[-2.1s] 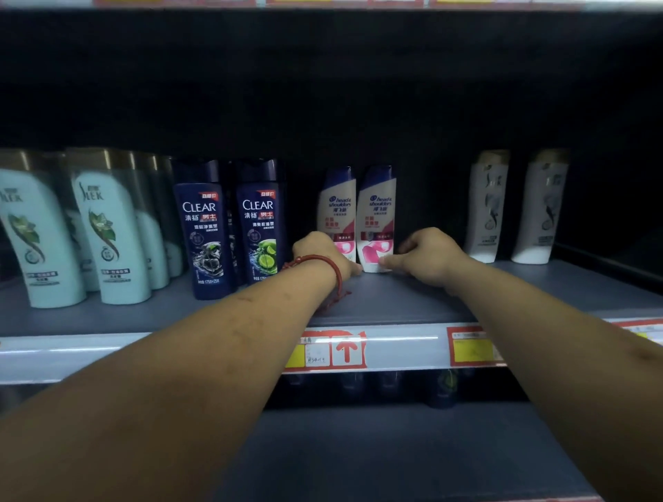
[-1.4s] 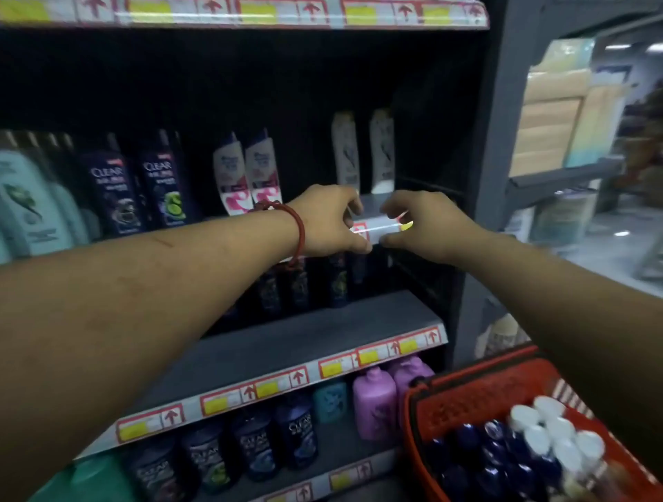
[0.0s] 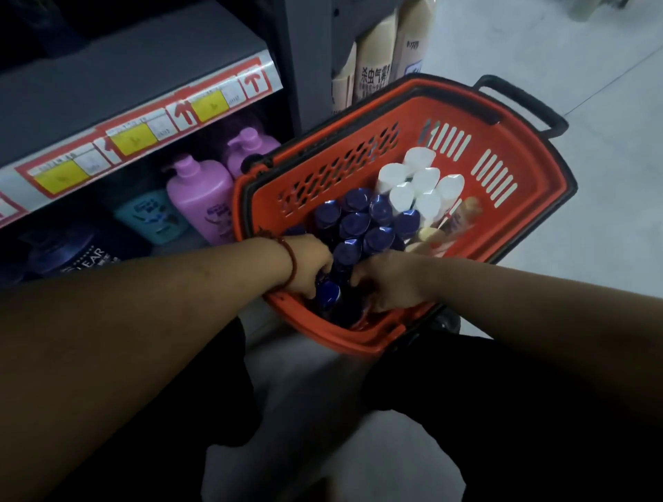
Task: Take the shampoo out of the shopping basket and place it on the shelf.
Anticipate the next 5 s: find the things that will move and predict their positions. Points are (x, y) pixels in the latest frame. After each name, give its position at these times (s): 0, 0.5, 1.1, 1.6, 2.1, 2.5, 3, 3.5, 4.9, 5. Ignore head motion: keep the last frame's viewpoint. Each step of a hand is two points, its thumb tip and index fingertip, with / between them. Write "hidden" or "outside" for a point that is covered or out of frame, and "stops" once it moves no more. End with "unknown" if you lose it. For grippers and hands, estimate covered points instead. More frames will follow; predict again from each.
white and pink Head & Shoulders bottle: (326, 297) (322, 292) (316, 286) (261, 138) (160, 143) (114, 111) (12, 82) hidden hidden hidden
white and pink Head & Shoulders bottle: hidden hidden (347, 300) (390, 181) (295, 155) (312, 115) (204, 12) hidden hidden hidden

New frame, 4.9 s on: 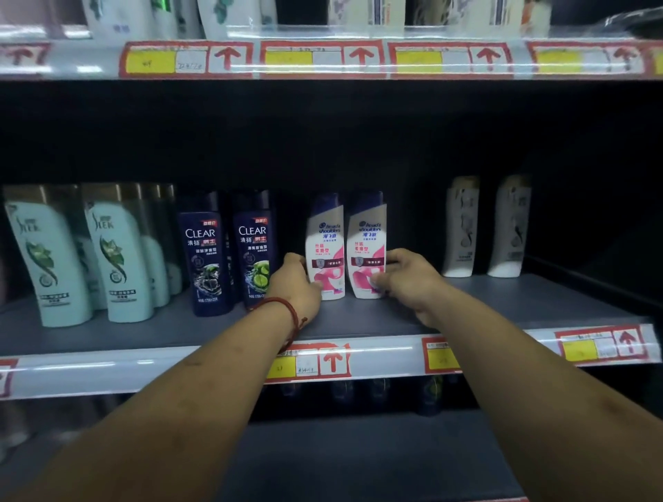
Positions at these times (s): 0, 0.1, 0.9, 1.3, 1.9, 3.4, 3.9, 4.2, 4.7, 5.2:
left hand: (321, 278)/(309, 263) (319, 278)/(308, 265) (323, 282)/(304, 269) (325, 282)/(306, 270) (416, 310)/(396, 261) outside outside unknown
right hand: (369, 279)/(372, 264) (365, 284)/(372, 267) (367, 283)/(373, 269) (368, 285)/(373, 271) (471, 323)/(476, 278) outside outside unknown

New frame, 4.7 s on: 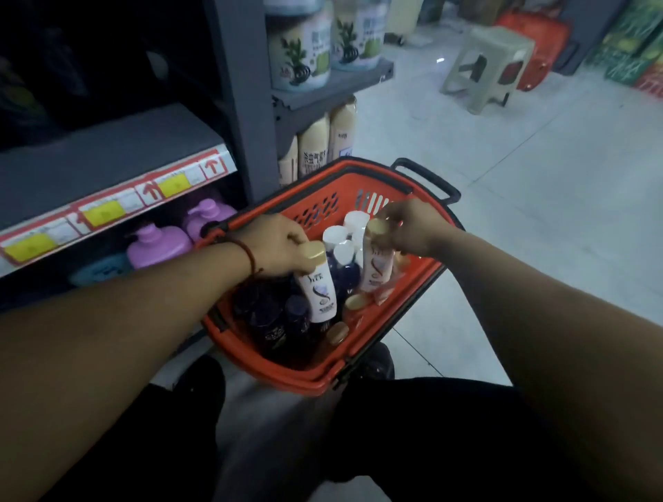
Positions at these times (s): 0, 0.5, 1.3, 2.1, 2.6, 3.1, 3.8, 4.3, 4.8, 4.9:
white Slek bottle with gold cap: (317, 283) (201, 239) (182, 244) (119, 202) hidden outside outside outside outside outside
white Slek bottle with gold cap: (377, 256) (314, 192) (291, 213) (250, 149) outside outside outside outside outside outside
left hand: (323, 268)/(307, 259) (175, 149)/(208, 166) (189, 196)/(214, 222) (134, 220)/(142, 195) unknown
right hand: (377, 240)/(376, 230) (354, 114)/(334, 130) (288, 182)/(284, 190) (257, 167)/(257, 164) outside outside outside outside outside outside

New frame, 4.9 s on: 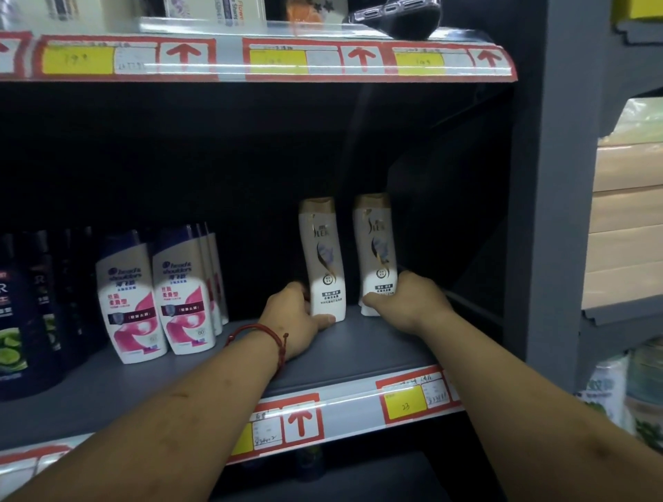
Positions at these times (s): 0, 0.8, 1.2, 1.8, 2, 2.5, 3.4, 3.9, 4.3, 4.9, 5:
left hand: (334, 318)/(312, 300) (352, 330)/(327, 285) outside/(557, 496) outside outside outside outside outside outside outside outside
right hand: (362, 296)/(386, 286) (381, 333)/(395, 305) outside/(617, 442) outside outside outside outside outside outside outside outside

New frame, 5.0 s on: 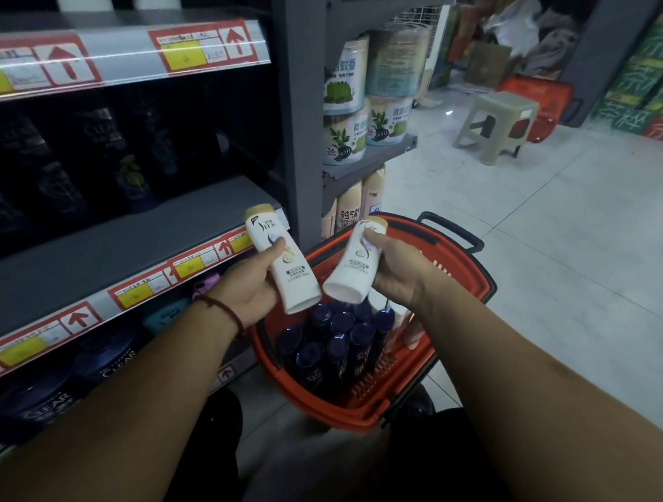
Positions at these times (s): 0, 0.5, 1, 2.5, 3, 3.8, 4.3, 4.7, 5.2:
white Slek bottle with gold cap: (283, 259) (296, 249) (218, 186) outside outside outside outside outside outside
white Slek bottle with gold cap: (356, 260) (356, 248) (326, 155) outside outside outside outside outside outside
left hand: (290, 246)/(295, 246) (305, 259)/(307, 248) (231, 219)/(237, 194) outside (93, 10)/outside (90, 7)/outside (93, 8)/outside outside (284, 110)/(265, 42)
right hand: (358, 239)/(354, 244) (355, 243)/(346, 251) (332, 168)/(328, 167) outside outside outside outside outside (327, 110)/(325, 57)

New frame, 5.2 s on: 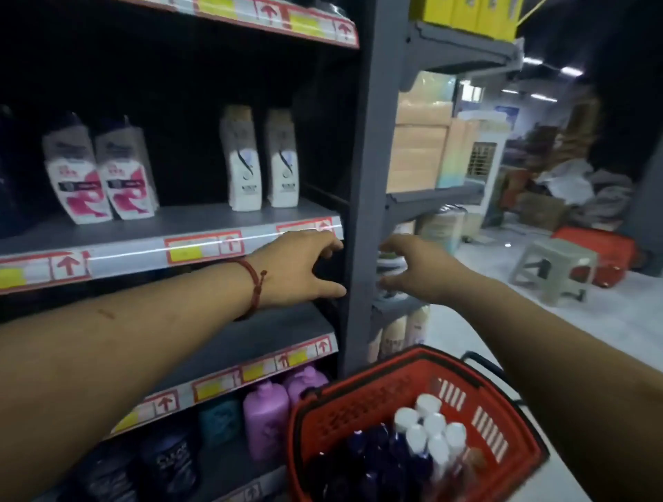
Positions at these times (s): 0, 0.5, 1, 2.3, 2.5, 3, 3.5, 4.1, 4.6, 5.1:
dark blue Clear bottle with lime picture: hidden hidden hidden (343, 498) (346, 498) (350, 500) (361, 448) (372, 440) (362, 398) (353, 402)
white Slek bottle with gold cap: (463, 471) (463, 471) (463, 471) (459, 484) (455, 484) (447, 494) (449, 444) (408, 384) (413, 354) (421, 384)
left hand: (348, 289)/(343, 245) (424, 424)/(419, 382) (430, 486)/(429, 449) outside/(328, 472) outside/(349, 479) outside/(348, 483) (372, 430)/(363, 418) (378, 373)/(388, 385) (352, 334)/(369, 350) (369, 363)/(363, 375)
right hand: (377, 282)/(380, 247) (469, 432)/(476, 394) (480, 470)/(486, 445) (456, 499)/(454, 471) (457, 499)/(456, 470) (445, 487)/(456, 477) (453, 400)/(478, 419) (433, 331)/(433, 361) (423, 332)/(415, 341) (420, 373)/(425, 360)

